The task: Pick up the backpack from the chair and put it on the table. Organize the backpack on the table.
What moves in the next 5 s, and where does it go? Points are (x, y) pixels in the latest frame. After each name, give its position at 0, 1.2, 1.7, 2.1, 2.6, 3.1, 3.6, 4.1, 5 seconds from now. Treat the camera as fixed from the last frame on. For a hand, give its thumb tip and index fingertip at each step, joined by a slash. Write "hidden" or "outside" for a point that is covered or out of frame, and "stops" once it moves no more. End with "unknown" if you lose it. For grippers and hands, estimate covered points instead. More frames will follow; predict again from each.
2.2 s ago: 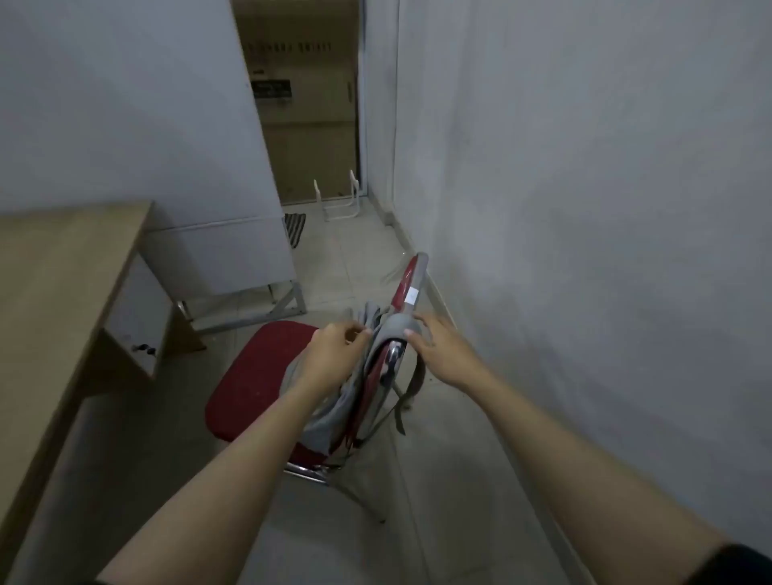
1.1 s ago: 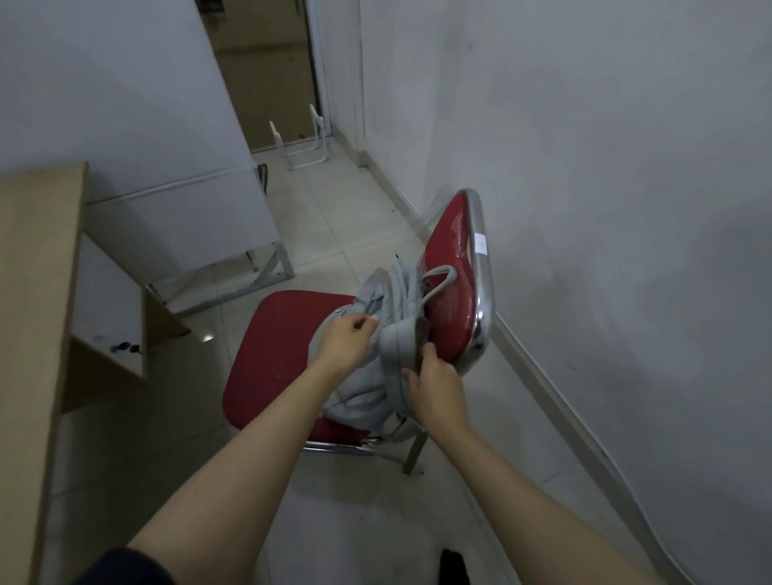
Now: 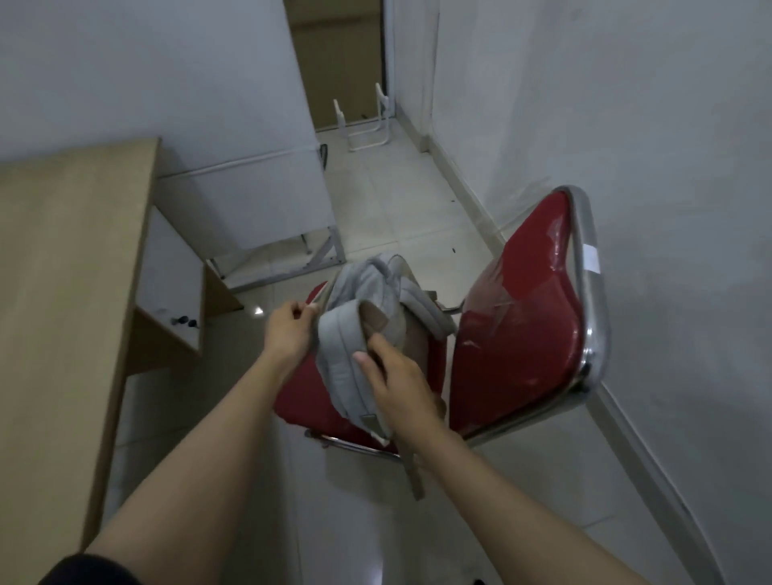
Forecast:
gray backpack: (372, 338) (383, 356) (391, 351) (348, 307) (135, 238) outside outside outside outside
left hand: (315, 301)/(316, 318) (341, 313)/(375, 329) (377, 348)/(369, 344) (279, 298)/(282, 308) outside/(85, 294) outside outside outside outside
right hand: (356, 351)/(364, 359) (352, 306)/(419, 321) (404, 315)/(419, 323) (354, 258)/(357, 249) (83, 80)/(96, 91) outside outside (15, 139)/(42, 136) (31, 150)/(74, 162)

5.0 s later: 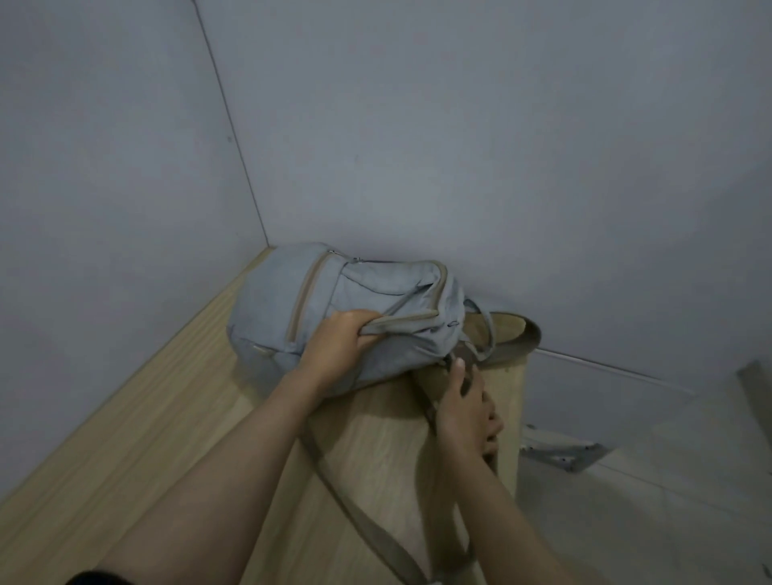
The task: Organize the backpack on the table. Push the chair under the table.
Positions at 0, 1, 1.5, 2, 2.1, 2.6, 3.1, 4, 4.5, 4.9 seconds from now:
gray backpack: (347, 311) (332, 311) (328, 312) (331, 306) (329, 308) (331, 313) (326, 312) (332, 305) stops
left hand: (392, 325)/(378, 340) (393, 359)/(374, 338) (363, 516)/(367, 462) (241, 418)/(267, 401) (232, 417)/(259, 397) (315, 371)/(304, 341) (324, 400)/(313, 376) unknown
right hand: (464, 360)/(477, 366) (435, 312)/(399, 322) (326, 365)/(346, 332) (354, 361)/(365, 360) (351, 364)/(361, 363) (353, 397)/(351, 378) (380, 436)/(388, 387) unknown

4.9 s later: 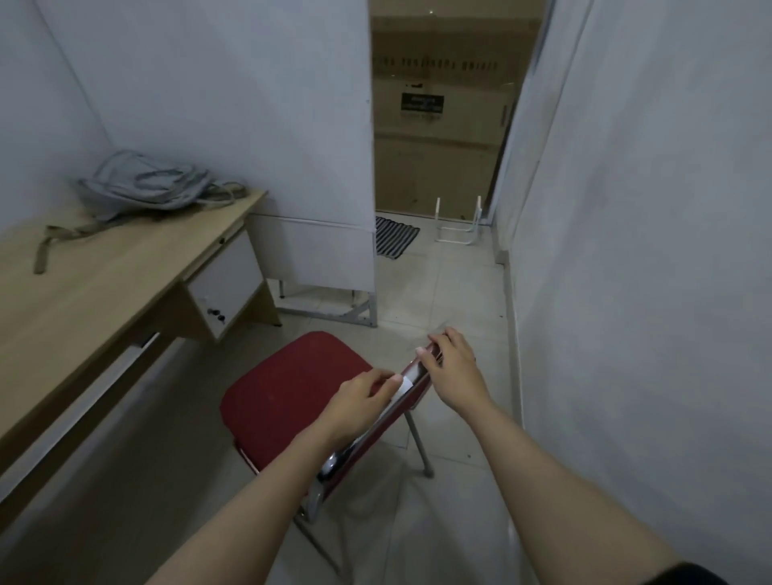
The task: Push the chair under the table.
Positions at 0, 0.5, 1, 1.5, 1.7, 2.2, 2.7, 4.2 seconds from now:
red chair with chrome frame: (332, 416) (338, 412) (324, 411) (265, 407) (259, 406) (261, 403) (253, 390) (205, 408)
left hand: (399, 376)/(397, 370) (410, 390)/(392, 385) (386, 391)/(353, 395) (311, 381)/(276, 391) (302, 367)/(273, 380) (305, 352)/(278, 363) (296, 337)/(269, 362) (235, 330)/(198, 364)
right hand: (419, 346)/(429, 331) (415, 342)/(456, 322) (398, 340)/(432, 317) (306, 324)/(343, 294) (300, 313)/(334, 284) (308, 307)/(335, 287) (307, 310)/(309, 307) (248, 313)/(249, 302)

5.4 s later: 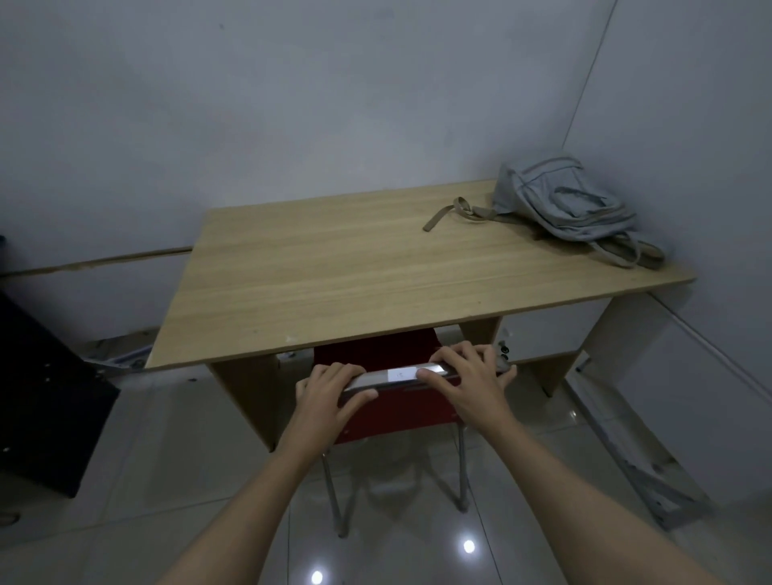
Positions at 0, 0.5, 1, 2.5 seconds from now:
red chair with chrome frame: (392, 396) (387, 366) (381, 351) (399, 351)
left hand: (375, 391)/(369, 373) (364, 345)/(357, 335) (360, 329)/(350, 320) (366, 328)/(355, 313)
right hand: (420, 368)/(429, 365) (401, 331)/(414, 326) (403, 314)/(411, 312) (435, 314)/(441, 300)

